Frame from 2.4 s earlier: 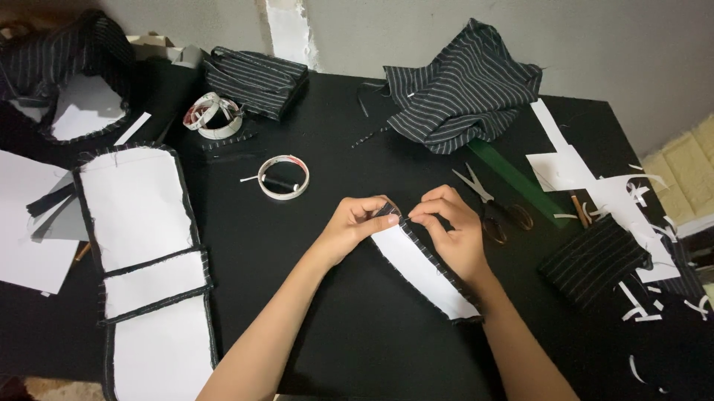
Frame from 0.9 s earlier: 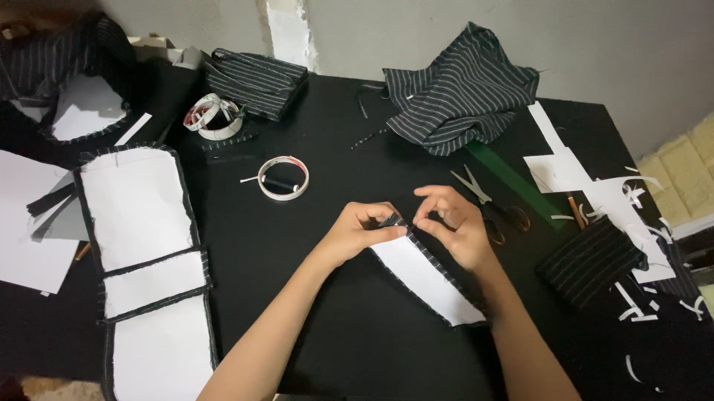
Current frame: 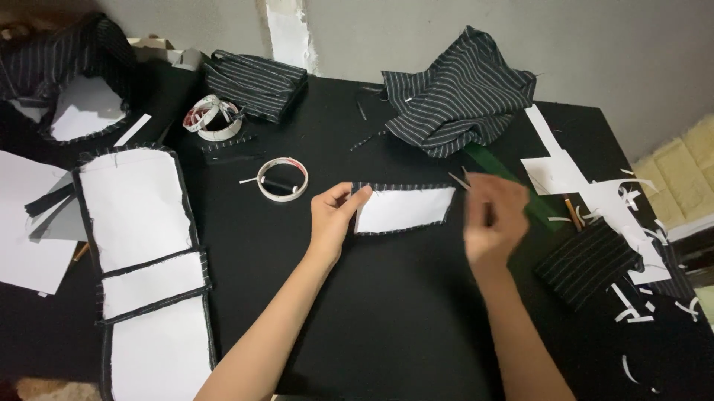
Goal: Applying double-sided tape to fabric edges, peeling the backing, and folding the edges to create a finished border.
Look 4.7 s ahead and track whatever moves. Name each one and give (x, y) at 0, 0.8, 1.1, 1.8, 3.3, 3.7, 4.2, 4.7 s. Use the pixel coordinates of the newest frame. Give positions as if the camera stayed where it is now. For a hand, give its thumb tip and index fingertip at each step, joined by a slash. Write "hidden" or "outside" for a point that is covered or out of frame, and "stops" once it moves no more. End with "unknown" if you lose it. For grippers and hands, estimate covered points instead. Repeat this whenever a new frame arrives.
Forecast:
small white panel with pinstriped fabric border: (402, 208) (374, 190) (341, 173) (424, 219) (425, 221) (432, 227) (403, 214) (425, 269)
left hand: (368, 192)/(368, 198) (332, 177)/(327, 187) (300, 167)/(299, 180) (397, 203)/(392, 195) (386, 208)/(394, 200) (392, 215)/(402, 208) (360, 185)/(363, 182) (401, 223)/(402, 220)
right hand: (475, 185)/(468, 185) (494, 187)/(492, 182) (569, 190)/(575, 177) (402, 214)/(402, 210) (407, 215)/(402, 230) (407, 216)/(402, 235) (497, 186)/(489, 170) (409, 217)/(403, 216)

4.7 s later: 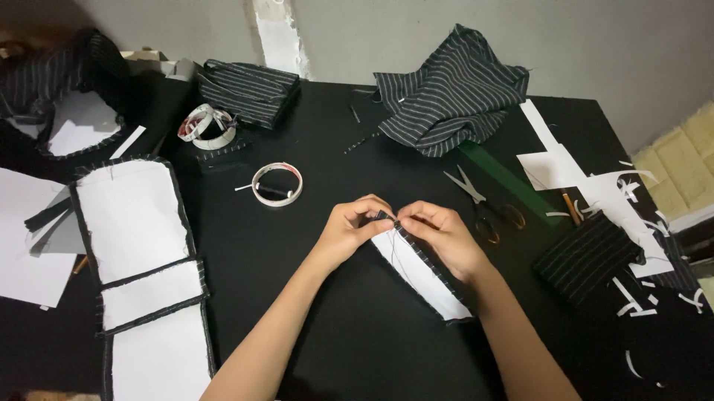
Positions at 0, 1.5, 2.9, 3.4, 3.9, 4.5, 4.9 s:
small white panel with pinstriped fabric border: (419, 270) (411, 238) (423, 271) (421, 270) (423, 271) (423, 234) (377, 195)
sewing needle with black thread: (397, 219) hidden (395, 220) hidden hidden (388, 207) (384, 209)
left hand: (394, 224)/(395, 221) (370, 198)/(375, 202) (389, 220)/(391, 224) (390, 217)/(384, 227) (393, 219)/(390, 227) (390, 209)/(390, 208) (336, 187)/(334, 194)
right hand: (403, 217)/(397, 217) (563, 191)/(570, 173) (400, 220)/(398, 218) (398, 217)/(396, 216) (405, 220)/(400, 218) (390, 213)/(387, 205) (427, 203)/(421, 206)

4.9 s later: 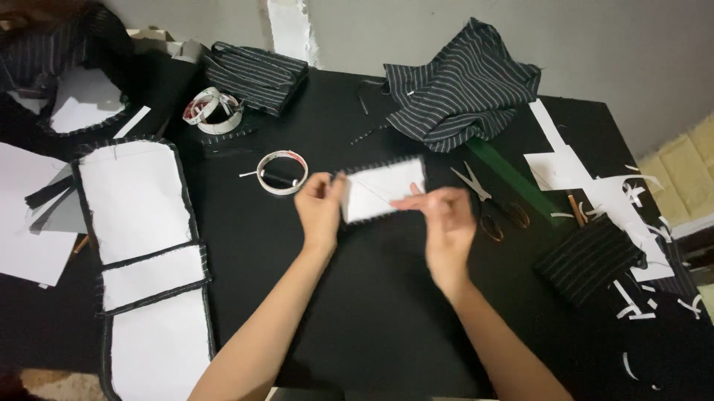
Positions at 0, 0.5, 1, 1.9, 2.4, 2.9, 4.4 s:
small white panel with pinstriped fabric border: (382, 189) (363, 169) (424, 212) (429, 212) (431, 213) (412, 229) (404, 226)
sewing needle with black thread: (390, 203) (395, 202) (399, 202) (406, 202) (400, 195) hidden hidden
left hand: (341, 179)/(338, 186) (323, 166)/(322, 170) (392, 196)/(388, 189) (393, 210)/(403, 204) (393, 209)/(404, 204) (361, 180)/(366, 178) (361, 183)/(364, 190)
right hand: (434, 198)/(427, 202) (569, 185)/(566, 178) (401, 208)/(400, 204) (410, 206)/(404, 204) (411, 204)/(407, 214) (478, 183)/(464, 191) (623, 206)/(617, 206)

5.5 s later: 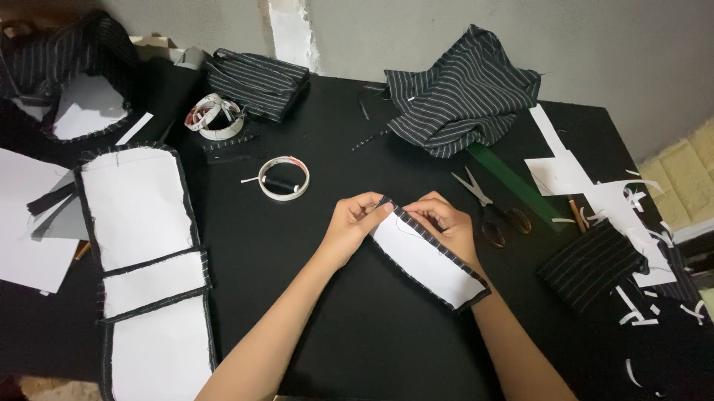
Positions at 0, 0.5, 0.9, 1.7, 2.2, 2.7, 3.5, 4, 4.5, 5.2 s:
small white panel with pinstriped fabric border: (427, 258) (425, 272) (430, 270) (433, 273) (420, 233) (422, 238) (394, 193) (428, 220) (435, 214) (431, 209)
sewing needle with black thread: hidden (401, 220) (403, 218) (405, 220) hidden hidden hidden (401, 207) (405, 209) (394, 194)
left hand: (394, 206)/(400, 210) (396, 217)/(398, 222) (398, 220)/(398, 224) (404, 226)/(403, 225) (392, 207)/(388, 203) (388, 209)/(385, 205) (354, 177)/(350, 173) (397, 204)/(393, 195) (395, 216)/(401, 211) (381, 203)/(387, 198)
right hand: (405, 215)/(402, 209) (407, 221)/(406, 219) (407, 223)/(405, 220) (412, 223)/(411, 219) (429, 198)/(433, 191) (403, 228)/(398, 237) (491, 184)/(499, 171) (403, 213)/(402, 207) (410, 210)/(406, 209) (408, 210)/(399, 219)

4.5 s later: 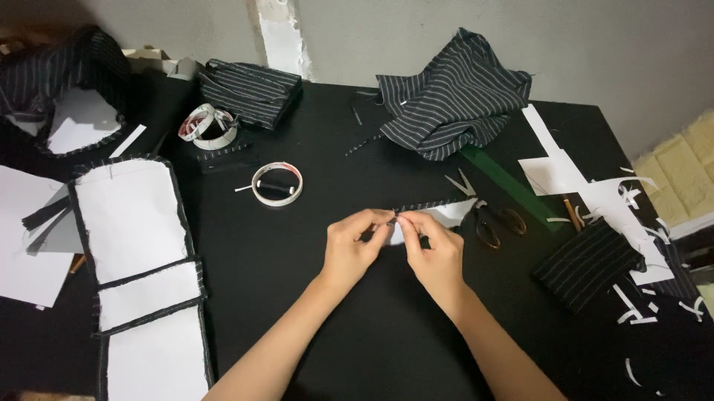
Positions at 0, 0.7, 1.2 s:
small white panel with pinstriped fabric border: (427, 218) (423, 214) (348, 172)
sewing needle with black thread: (397, 214) (386, 199) hidden
left hand: (388, 222)/(393, 216) (374, 209)/(379, 203) (303, 167)/(301, 162)
right hand: (402, 215)/(397, 214) (401, 215)/(392, 224) (467, 193)/(444, 184)

